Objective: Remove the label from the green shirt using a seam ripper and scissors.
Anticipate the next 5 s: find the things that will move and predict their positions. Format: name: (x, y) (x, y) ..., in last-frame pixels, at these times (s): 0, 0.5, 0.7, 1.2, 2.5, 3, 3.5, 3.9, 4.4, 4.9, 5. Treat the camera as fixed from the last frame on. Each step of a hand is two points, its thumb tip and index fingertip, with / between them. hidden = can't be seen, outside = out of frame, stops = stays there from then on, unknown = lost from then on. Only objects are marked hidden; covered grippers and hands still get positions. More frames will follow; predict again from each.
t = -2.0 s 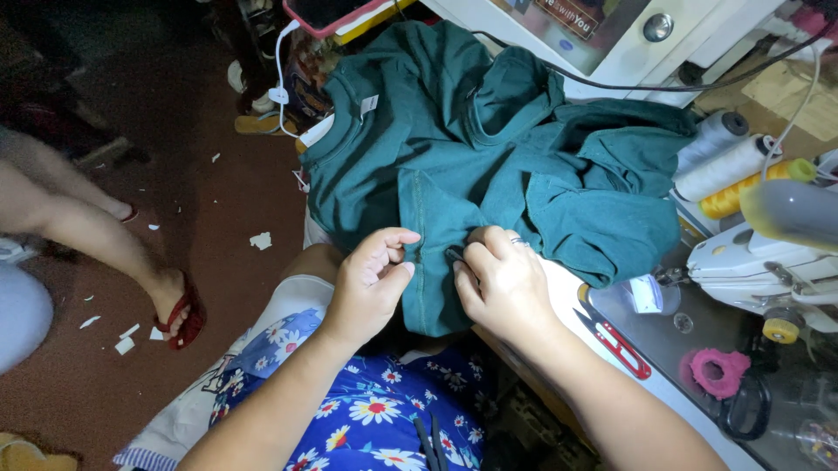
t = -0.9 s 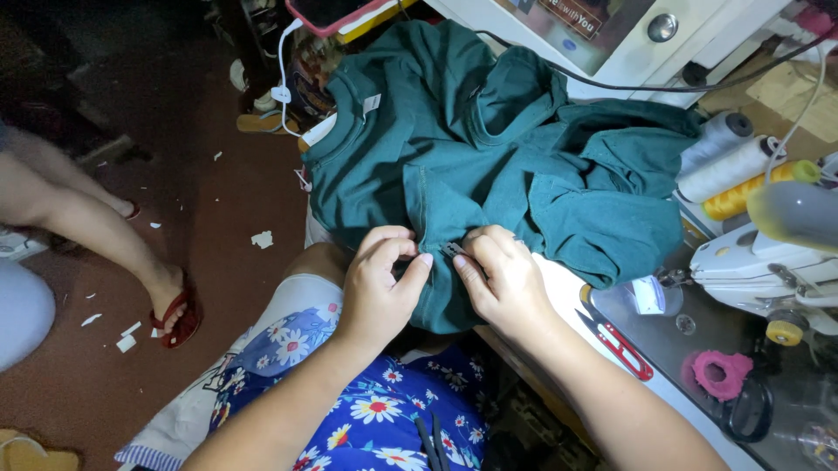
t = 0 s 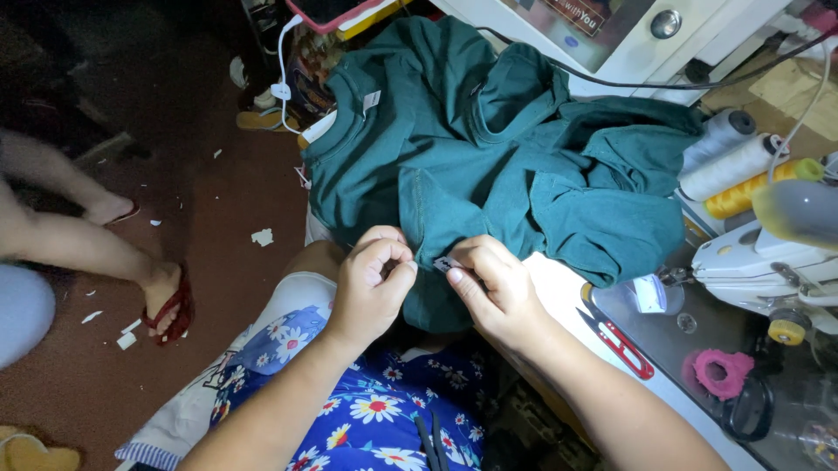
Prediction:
metal razor blade: (446, 264) (431, 278) (423, 290) stops
right hand: (448, 266)/(453, 274) (431, 279)/(441, 284) (423, 291)/(436, 294) stops

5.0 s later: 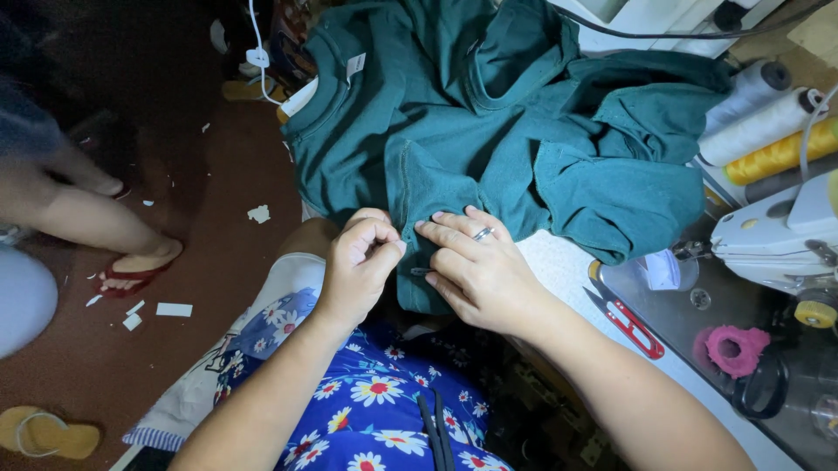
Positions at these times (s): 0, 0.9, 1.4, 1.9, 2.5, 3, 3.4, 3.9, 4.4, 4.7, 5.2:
left hand: (399, 243)/(399, 248) (400, 243)/(397, 249) (399, 243)/(397, 248) (397, 245)/(396, 249) (396, 245)/(395, 250) (398, 245)/(396, 251) (400, 245)/(398, 250) (401, 252)/(400, 256) (400, 266)/(408, 265) (400, 264)/(408, 264) (400, 255)/(403, 257)
right hand: (421, 274)/(437, 270) (419, 274)/(436, 272) (418, 275)/(435, 271) (415, 276)/(433, 273) (414, 276)/(432, 273) (415, 276)/(433, 273) (415, 276)/(433, 273) (415, 277)/(433, 273) (414, 276)/(432, 272) (416, 275)/(433, 271) (428, 258)/(439, 262)

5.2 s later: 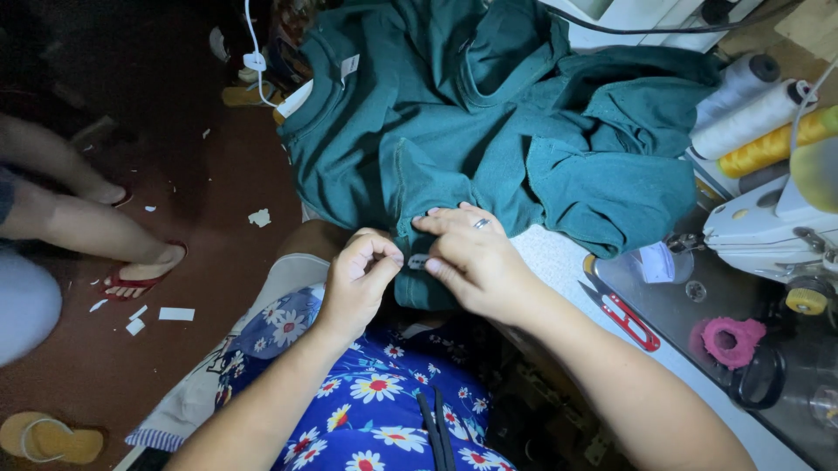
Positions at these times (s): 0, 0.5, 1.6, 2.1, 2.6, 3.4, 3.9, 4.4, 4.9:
green T-shirt: (479, 132) (481, 133) (483, 142) (483, 146) (485, 145) (495, 142) stops
metal razor blade: (419, 262) (477, 198) (482, 208) (452, 233) (466, 224) (451, 237) (440, 247) stops
left hand: (398, 256)/(401, 258) (405, 246)/(399, 232) (395, 231)/(396, 237) (392, 247)/(393, 257) (410, 238)/(405, 234) (416, 239)/(417, 243) (413, 245)/(417, 254) stops
right hand: (425, 259)/(436, 262) (483, 194)/(478, 214) (487, 213)/(481, 215) (448, 238)/(448, 237) (460, 231)/(459, 232) (446, 246)/(461, 264) (434, 255)/(452, 271) stops

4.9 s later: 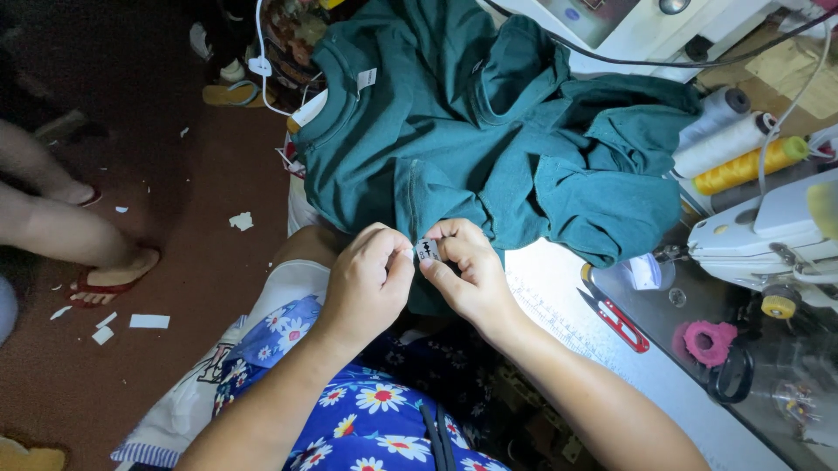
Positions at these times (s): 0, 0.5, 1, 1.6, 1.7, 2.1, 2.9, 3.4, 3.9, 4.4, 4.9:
metal razor blade: (427, 250) (427, 247) (422, 255) (448, 227) (448, 224) (437, 234) (420, 248) (415, 250) (410, 253) (420, 248) (421, 247)
left hand: (402, 249)/(407, 257) (402, 249)/(407, 258) (397, 246)/(404, 254) (396, 243)/(395, 252) (405, 244)/(396, 256) (395, 243)/(397, 252) (395, 248)/(394, 261) (393, 251)/(398, 262) (394, 252)/(396, 262) (380, 251)/(384, 260) (382, 240)/(380, 249)
right hand: (423, 259)/(440, 276) (420, 257)/(434, 275) (420, 263)/(435, 276) (440, 237)/(449, 252) (440, 236)/(450, 252) (432, 243)/(450, 258) (422, 252)/(437, 262) (417, 258)/(424, 264) (409, 262)/(417, 264) (422, 257)/(433, 268) (417, 255)/(435, 270)

